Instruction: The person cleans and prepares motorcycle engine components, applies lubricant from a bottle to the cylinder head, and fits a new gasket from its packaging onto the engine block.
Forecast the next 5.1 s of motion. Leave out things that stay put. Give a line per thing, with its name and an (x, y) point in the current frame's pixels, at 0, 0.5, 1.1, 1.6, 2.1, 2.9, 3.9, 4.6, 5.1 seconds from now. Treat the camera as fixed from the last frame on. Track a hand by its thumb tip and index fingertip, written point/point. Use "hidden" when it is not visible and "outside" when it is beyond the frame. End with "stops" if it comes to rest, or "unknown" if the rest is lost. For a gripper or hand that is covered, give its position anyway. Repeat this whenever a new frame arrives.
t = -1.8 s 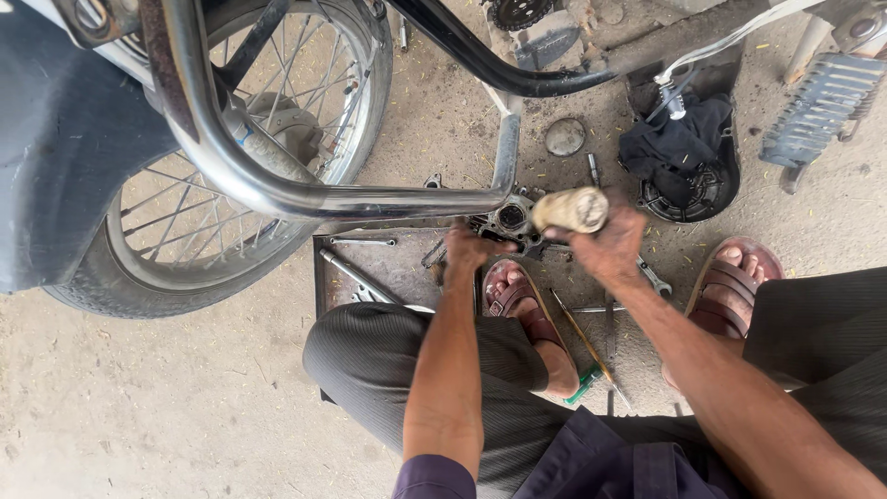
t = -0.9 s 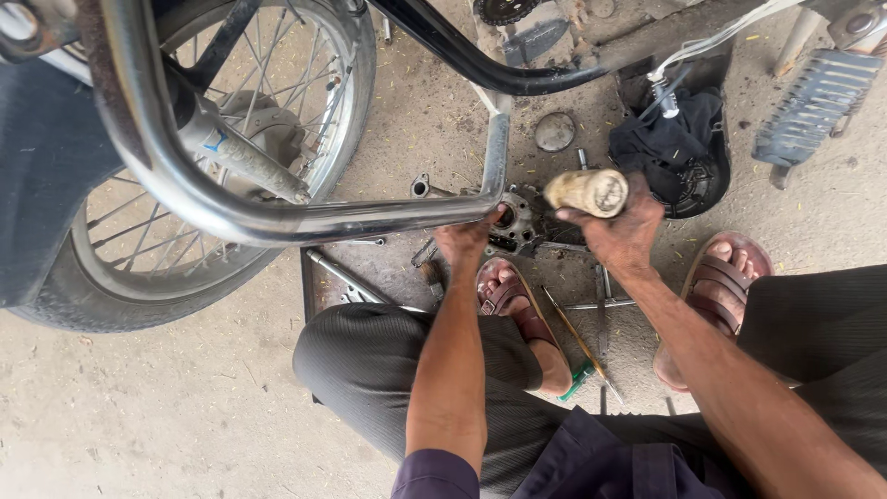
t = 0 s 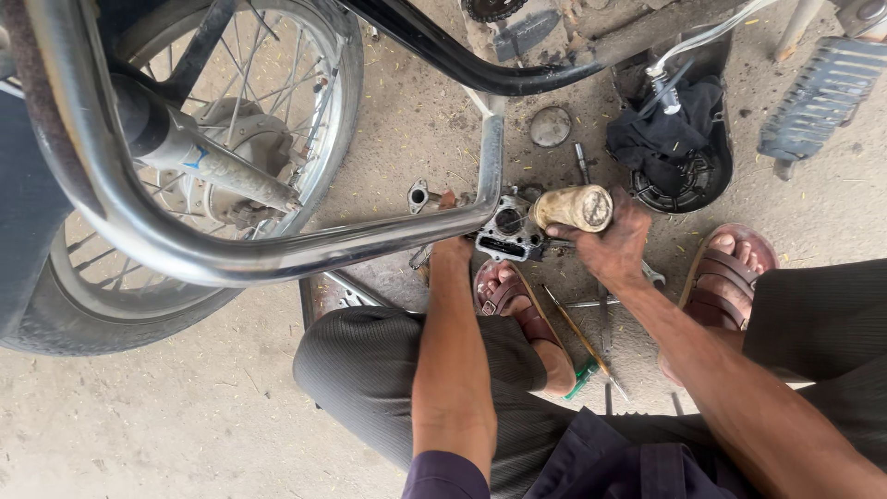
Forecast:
cream plastic bottle: (574, 209) (644, 207) (684, 243) (674, 268) (719, 249) (708, 314) (771, 244) (789, 243) (762, 249)
finned metal cylinder head: (504, 225) (496, 221) (457, 233) (471, 237) (483, 240) (521, 276) (498, 249) (502, 255) (512, 259)
left hand: (449, 195)/(458, 201) (442, 201)/(435, 195) (392, 203)/(380, 206) (401, 200)/(398, 207) (415, 188)/(412, 188) (509, 198)/(495, 204) (411, 193)/(429, 182) (442, 202)/(448, 192) (465, 187)/(464, 197)
right hand: (549, 221)/(581, 193) (628, 194)/(624, 194) (600, 230)/(629, 204) (563, 258)/(601, 226) (606, 237)/(636, 198) (566, 273)/(618, 245) (680, 197)/(647, 190) (694, 197)/(647, 190) (657, 212)/(643, 189)

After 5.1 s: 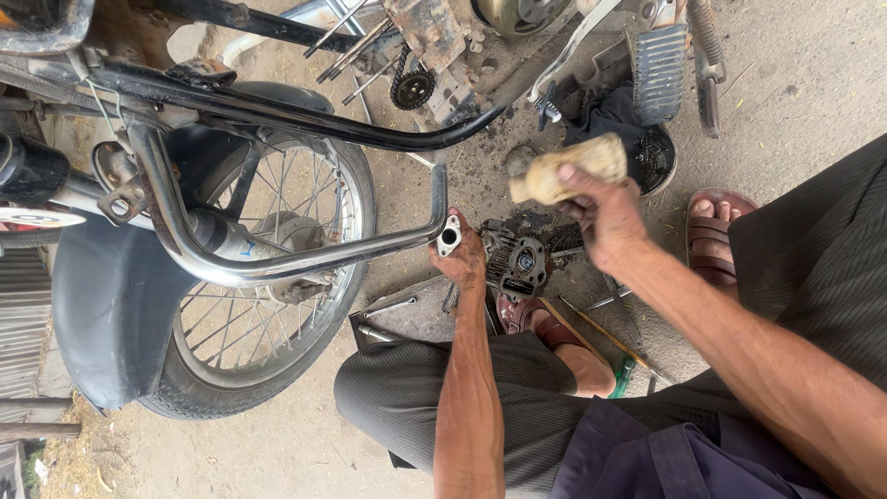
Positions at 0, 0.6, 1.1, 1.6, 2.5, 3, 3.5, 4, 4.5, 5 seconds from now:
cream plastic bottle: (570, 169) (527, 203) (523, 203) (599, 191) (809, 142) (724, 171) stops
finned metal cylinder head: (514, 259) (517, 265) (517, 267) (511, 263) (522, 260) (545, 253) (561, 226) (482, 272) (496, 256) (485, 231)
left hand: (453, 213)/(459, 221) (488, 219)/(476, 221) (487, 220)/(477, 225) (441, 218)/(445, 217) (463, 218)/(463, 215) (470, 191)/(474, 197) (520, 177)/(552, 178) (510, 175)/(542, 157) (454, 198)/(490, 190) (420, 229)/(443, 225)
right hand: (564, 175)/(567, 163) (506, 236)/(532, 198) (505, 236)/(532, 201) (619, 166)/(601, 182) (855, 123)/(789, 140) (602, 220)/(567, 248) (621, 184)/(689, 166) (531, 255)/(571, 188) (565, 187)/(560, 187) (564, 209)/(574, 216)

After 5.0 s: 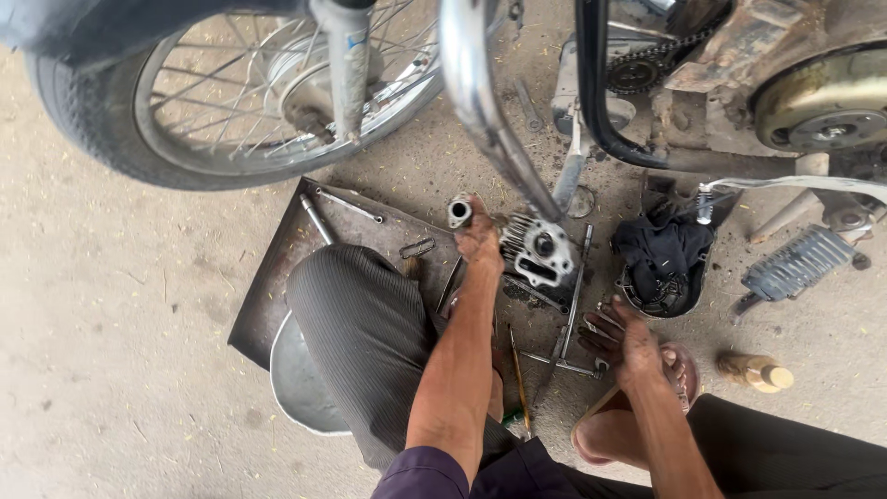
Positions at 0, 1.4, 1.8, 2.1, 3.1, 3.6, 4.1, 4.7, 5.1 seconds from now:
dark cloth rag: (661, 247) (613, 261) (619, 271) (522, 252) hidden hidden hidden (635, 354) (635, 354)
orange and teal gasket packet: hidden hidden hidden hidden hidden hidden (780, 371) (739, 300) (643, 322)
left hand: (473, 194)/(482, 207) (576, 230)/(636, 261) (642, 269)/(632, 260) (538, 214)/(526, 237) (721, 242)/(732, 282) (768, 223)/(789, 273) (661, 256)/(680, 272) (627, 266)/(620, 249) (626, 307)/(624, 290)
right hand: (615, 295)/(600, 302) (610, 274)/(615, 254) (666, 245)/(629, 256) (778, 289)/(643, 236) outside unknown

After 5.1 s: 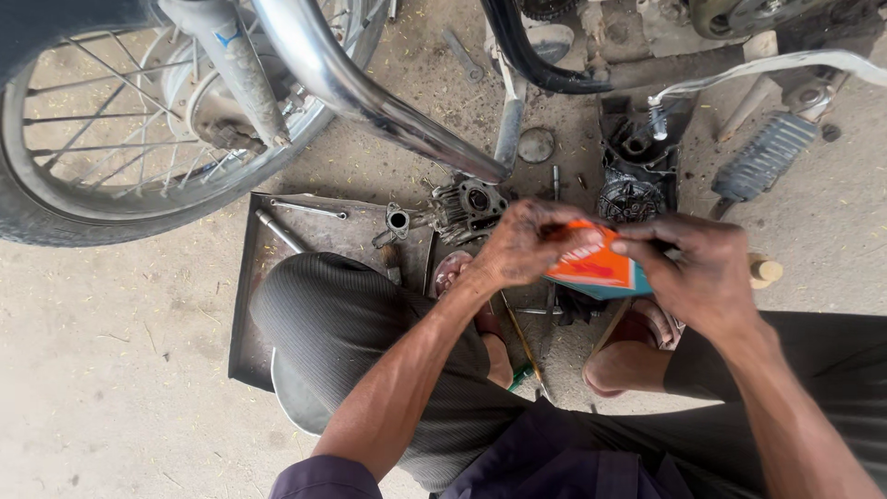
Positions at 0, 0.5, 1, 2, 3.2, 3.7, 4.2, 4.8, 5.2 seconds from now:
orange and teal gasket packet: (599, 261) (529, 203) (538, 188) (556, 215) (574, 220) (568, 233) (575, 239) (550, 244) (544, 249)
thin dark metal blade: (549, 316) (551, 310) (553, 288) (552, 209) (625, 240) (596, 245) (603, 227) (571, 253) hidden
left hand: (585, 247)/(584, 229) (513, 192)/(500, 195) (520, 192)/(508, 196) (539, 193)/(543, 185) (528, 215)/(558, 203) (550, 206)/(555, 202) (551, 220)/(556, 216) (531, 259)/(532, 236) (536, 252)/(530, 255)
right hand: (623, 242)/(624, 234) (543, 312)/(560, 310) (548, 286)/(553, 283) (576, 228)/(581, 214) (612, 234)/(613, 232) (574, 246)/(590, 214) (582, 245)/(593, 231) (558, 257)/(559, 240) (543, 267)/(545, 254)

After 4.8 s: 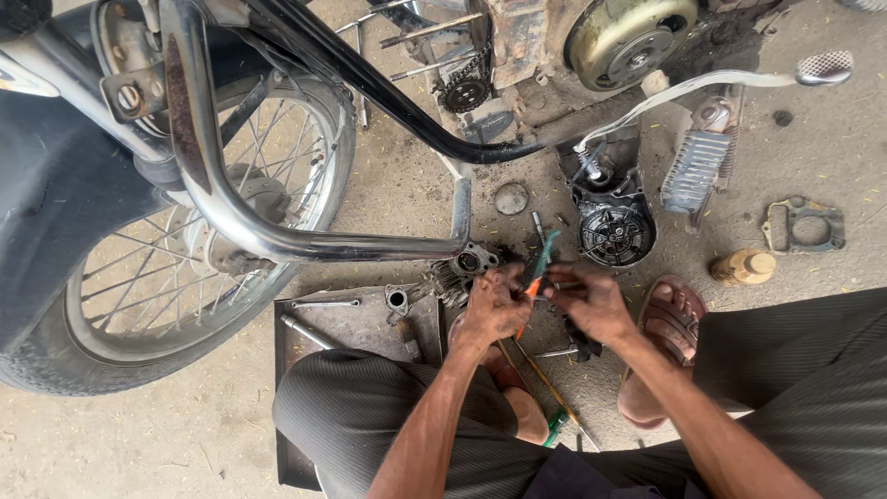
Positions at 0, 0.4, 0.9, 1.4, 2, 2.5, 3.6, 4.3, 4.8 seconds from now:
orange and teal gasket packet: (535, 283) (535, 288) (534, 293) (539, 300) (539, 311) (539, 294) (561, 261) (539, 295) (530, 293)
left hand: (527, 299)/(524, 277) (535, 290)/(530, 295) (529, 304)/(522, 305) (533, 294)/(524, 300) (541, 318)/(531, 321) (524, 302)/(517, 304) (489, 242)/(508, 250) (471, 238)/(518, 254) (462, 246)/(515, 241)
right hand: (549, 293)/(547, 276) (539, 304)/(540, 291) (545, 308)/(549, 305) (544, 298)/(545, 295) (547, 305)/(545, 301) (571, 291)/(571, 280) (608, 260)/(607, 244) (546, 325)/(551, 283) (565, 352)/(575, 328)

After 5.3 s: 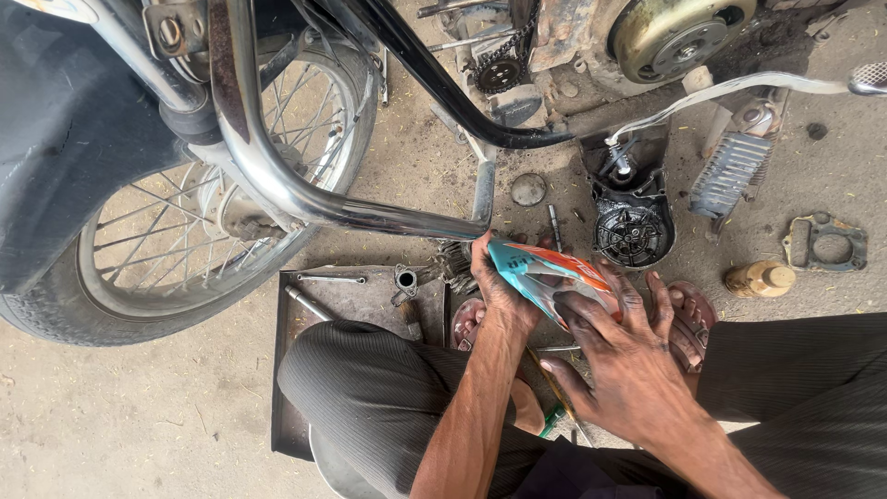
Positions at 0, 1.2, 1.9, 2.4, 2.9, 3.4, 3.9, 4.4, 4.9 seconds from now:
new silver head gasket: hidden hidden hidden (709, 206) (623, 160) (614, 143) stops
right hand: (547, 370)/(566, 309) (562, 361)/(577, 318) (616, 313)/(620, 287) (780, 226)/(797, 222) (666, 149)/(669, 146) (672, 152)/(689, 132) (677, 180)/(691, 173) (571, 346)/(581, 307) (541, 352)/(571, 312)

